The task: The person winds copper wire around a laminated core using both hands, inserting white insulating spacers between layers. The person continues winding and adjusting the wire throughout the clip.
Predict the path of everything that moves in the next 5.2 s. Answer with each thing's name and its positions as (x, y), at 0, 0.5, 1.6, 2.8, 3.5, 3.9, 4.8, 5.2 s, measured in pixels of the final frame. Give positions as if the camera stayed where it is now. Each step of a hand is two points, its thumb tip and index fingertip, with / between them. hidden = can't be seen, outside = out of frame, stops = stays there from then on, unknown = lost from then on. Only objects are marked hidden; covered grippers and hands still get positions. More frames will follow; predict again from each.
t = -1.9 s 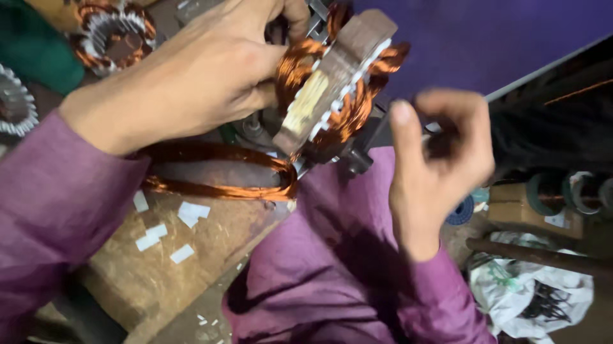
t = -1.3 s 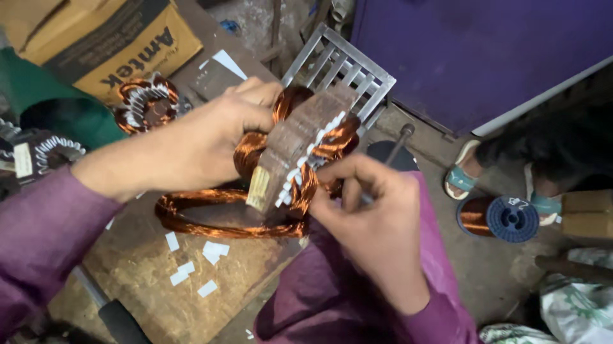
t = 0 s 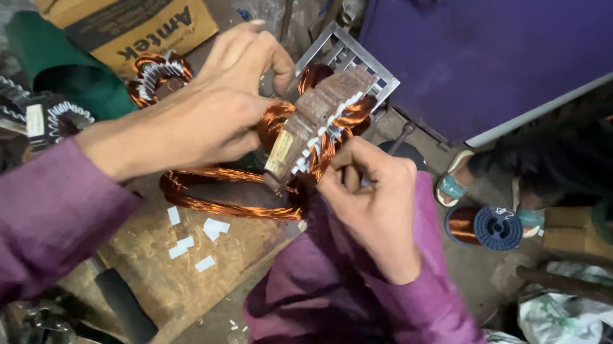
left hand: (255, 136)/(266, 122) (184, 205)/(155, 161) (315, 286)/(287, 250) (281, 141)/(274, 115) (243, 135)/(260, 160) (337, 218)/(344, 193) (338, 230)/(356, 194) (353, 253)/(359, 201)
right hand: (326, 165)/(335, 169) (231, 288)/(219, 265) (333, 261)/(336, 253) (331, 174)/(335, 163) (358, 181)/(366, 157) (343, 233)/(346, 222) (358, 221)/(360, 217) (365, 217)/(363, 213)

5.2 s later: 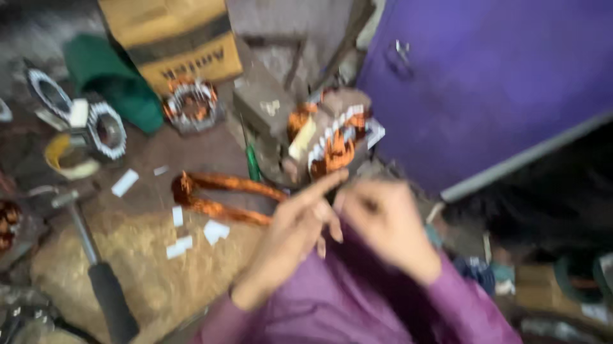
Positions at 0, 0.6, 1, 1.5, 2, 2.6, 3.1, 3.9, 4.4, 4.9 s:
laminated stator core with copper windings: (328, 132) (328, 132) (328, 132) (328, 132) (317, 132) (335, 124) (334, 106) (334, 116) (333, 105) (325, 120)
metal vise handle: (376, 166) (376, 166) (376, 166) (373, 199) (363, 194) hidden hidden hidden hidden (367, 177)
left hand: (338, 209)/(345, 174) (324, 197)/(339, 175) (331, 187)/(339, 171) (287, 118)/(272, 96) (333, 107)/(332, 80) (331, 88)/(328, 79) (297, 80)/(299, 75) (311, 94)/(308, 91) (322, 97)/(313, 85) (327, 111)/(316, 81)
right hand: (349, 187)/(348, 187) (345, 177)/(346, 176) (344, 186)/(339, 183) (397, 170)/(383, 172) (409, 139)/(399, 161) (352, 164)/(352, 167) (316, 158)/(382, 104) (320, 164)/(375, 115) (337, 212)/(346, 201) (394, 135)/(395, 140)

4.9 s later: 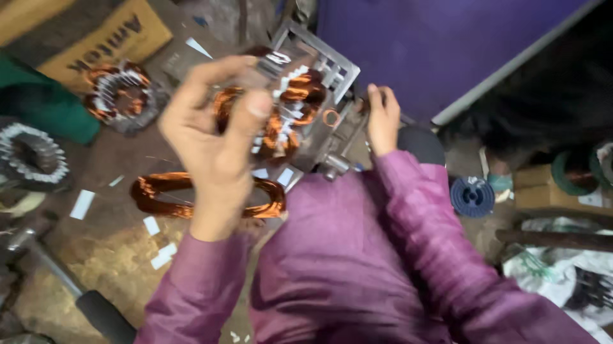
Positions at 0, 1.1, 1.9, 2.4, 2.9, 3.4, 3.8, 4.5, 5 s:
laminated stator core with copper windings: (270, 103) (269, 93) (276, 87) (271, 83) stops
thin copper wire coil: hidden hidden hidden (189, 195) (134, 125) (296, 221) (369, 226) (372, 147) (370, 134)
metal vise handle: (352, 139) (374, 117) stops
left hand: (264, 95)/(247, 52) (261, 136)/(245, 93) (281, 141)/(234, 103) (137, 175)/(120, 161) (95, 228)/(106, 226) (311, 276)/(318, 235) (321, 213)/(313, 253) (254, 88)/(262, 68) (251, 97)/(256, 63)
right hand: (372, 85)/(375, 91) (298, 115)/(296, 86) (284, 154)/(293, 125) (226, 227)/(226, 211) (175, 183)/(176, 172) (366, 242)/(366, 236) (383, 242)/(395, 213) (315, 129)/(323, 120) (284, 126)/(294, 117)

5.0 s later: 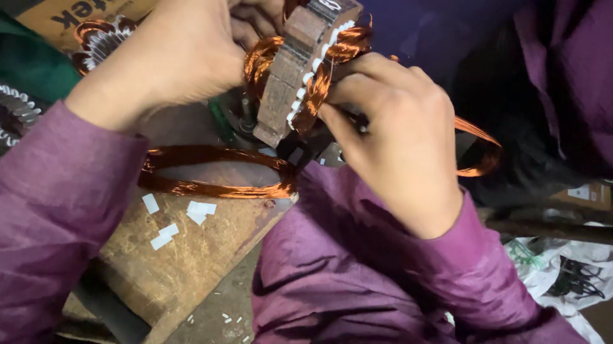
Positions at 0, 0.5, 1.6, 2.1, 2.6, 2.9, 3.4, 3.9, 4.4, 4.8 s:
thin copper wire coil: (421, 129) (369, 116) (377, 130) stops
white insulating paper piece: hidden hidden hidden (263, 247) (328, 224) (343, 218) (342, 86) hidden hidden hidden
left hand: (287, 80)/(294, 39) (242, 59)/(274, 26) unknown
right hand: (327, 117)/(341, 107) (349, 90)/(355, 80) (248, 256)/(232, 213) (273, 247)/(271, 237) (333, 229)/(333, 218) (350, 218)/(353, 205) (353, 92)/(361, 89) (327, 61)/(350, 57) (343, 118)/(348, 107) (341, 105)/(348, 100)

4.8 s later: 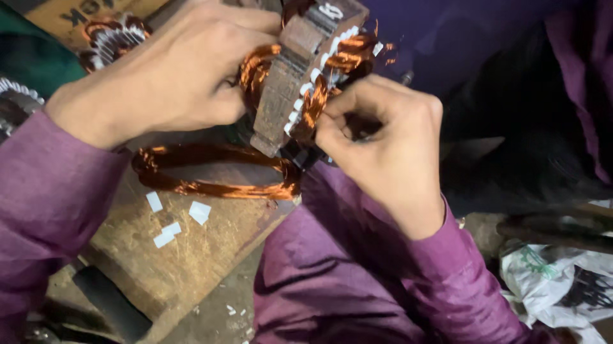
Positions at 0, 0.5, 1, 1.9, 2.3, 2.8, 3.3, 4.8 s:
thin copper wire coil: (362, 142) (362, 142) (362, 142) (362, 142) (362, 142) (356, 132) (349, 121) (396, 158)
white insulating paper piece: (201, 211) (238, 223) (274, 235) (319, 117) hidden hidden hidden hidden
left hand: (233, 90)/(264, 54) (185, 159)/(162, 120) (251, 255)/(246, 248) (261, 148)/(257, 87) (260, 138)/(245, 100) (267, 135)/(242, 87) (265, 62)/(275, 23) (280, 114)/(259, 105)
right hand: (324, 117)/(330, 111) (235, 281)/(195, 232) (267, 246)/(263, 227) (325, 117)/(332, 112) (317, 107)/(325, 100) (311, 102)/(318, 92) (329, 165)/(337, 151) (401, 254)/(409, 215)

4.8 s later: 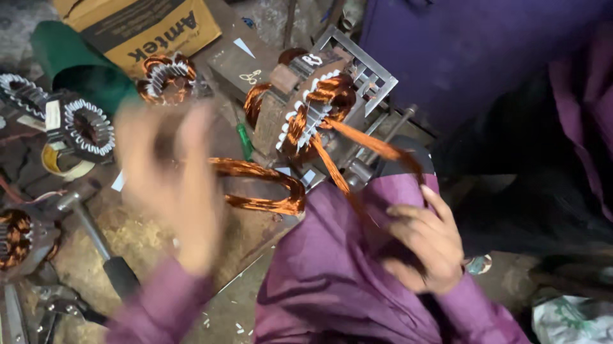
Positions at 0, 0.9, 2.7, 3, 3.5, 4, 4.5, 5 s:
thin copper wire coil: (369, 172) (324, 171) (326, 149) (320, 141) (329, 119) (313, 135) (316, 148) (313, 143)
left hand: (252, 130)/(236, 123) (253, 212)/(304, 212) (247, 63)/(244, 82) (214, 77)/(221, 77) (254, 98)/(265, 86) (264, 110)/(290, 89) (248, 106)/(287, 82) (238, 110)/(281, 85)
right hand: (373, 261)/(384, 225) (362, 163)/(348, 150) (322, 117)/(350, 124) (328, 86)/(408, 34) (334, 120)/(337, 105) (304, 135)/(314, 119) (307, 147)/(313, 141) (312, 137)/(314, 133)

